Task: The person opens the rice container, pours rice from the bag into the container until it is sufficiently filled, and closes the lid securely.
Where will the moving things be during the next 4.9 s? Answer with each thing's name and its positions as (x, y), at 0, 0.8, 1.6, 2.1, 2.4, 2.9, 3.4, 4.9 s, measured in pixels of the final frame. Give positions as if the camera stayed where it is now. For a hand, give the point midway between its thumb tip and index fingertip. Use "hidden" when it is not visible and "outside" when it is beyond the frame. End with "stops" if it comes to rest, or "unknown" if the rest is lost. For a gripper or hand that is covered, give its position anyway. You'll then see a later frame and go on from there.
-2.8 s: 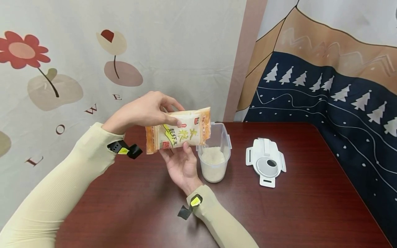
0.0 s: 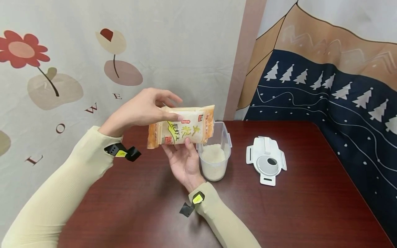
orange and white rice bag: (182, 125) (185, 125) (185, 124) (186, 123) (186, 123) (185, 122) (183, 123) (193, 119)
left hand: (176, 111) (164, 117) (164, 119) (167, 117) (167, 116) (166, 115) (165, 113) (178, 108)
right hand: (177, 132) (180, 130) (181, 130) (182, 130) (182, 129) (179, 130) (177, 132) (166, 139)

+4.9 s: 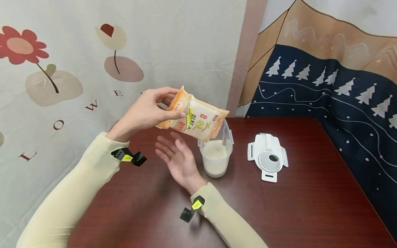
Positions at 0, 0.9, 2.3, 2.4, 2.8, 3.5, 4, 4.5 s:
orange and white rice bag: (194, 116) (199, 119) (208, 118) (209, 117) (212, 116) (216, 116) (213, 116) (212, 116)
left hand: (179, 105) (188, 109) (193, 105) (192, 106) (195, 108) (196, 104) (194, 106) (192, 106)
right hand: (167, 136) (190, 139) (214, 108) (216, 107) (219, 104) (221, 101) (219, 102) (217, 103)

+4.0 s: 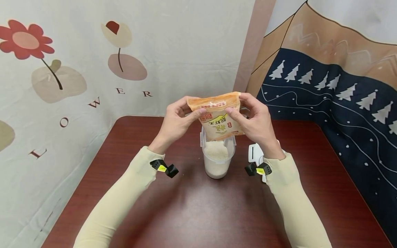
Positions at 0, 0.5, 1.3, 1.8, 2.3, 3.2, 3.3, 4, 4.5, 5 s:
orange and white rice bag: (218, 116) (217, 117) (211, 111) (208, 116) (210, 119) (207, 132) (208, 132) (198, 125) (180, 120) (167, 128)
left hand: (199, 106) (198, 106) (184, 105) (181, 108) (183, 101) (197, 134) (197, 136) (181, 128) (161, 124) (149, 129)
right hand: (224, 103) (222, 104) (227, 113) (224, 122) (224, 121) (214, 129) (215, 130) (223, 119) (232, 134) (225, 148)

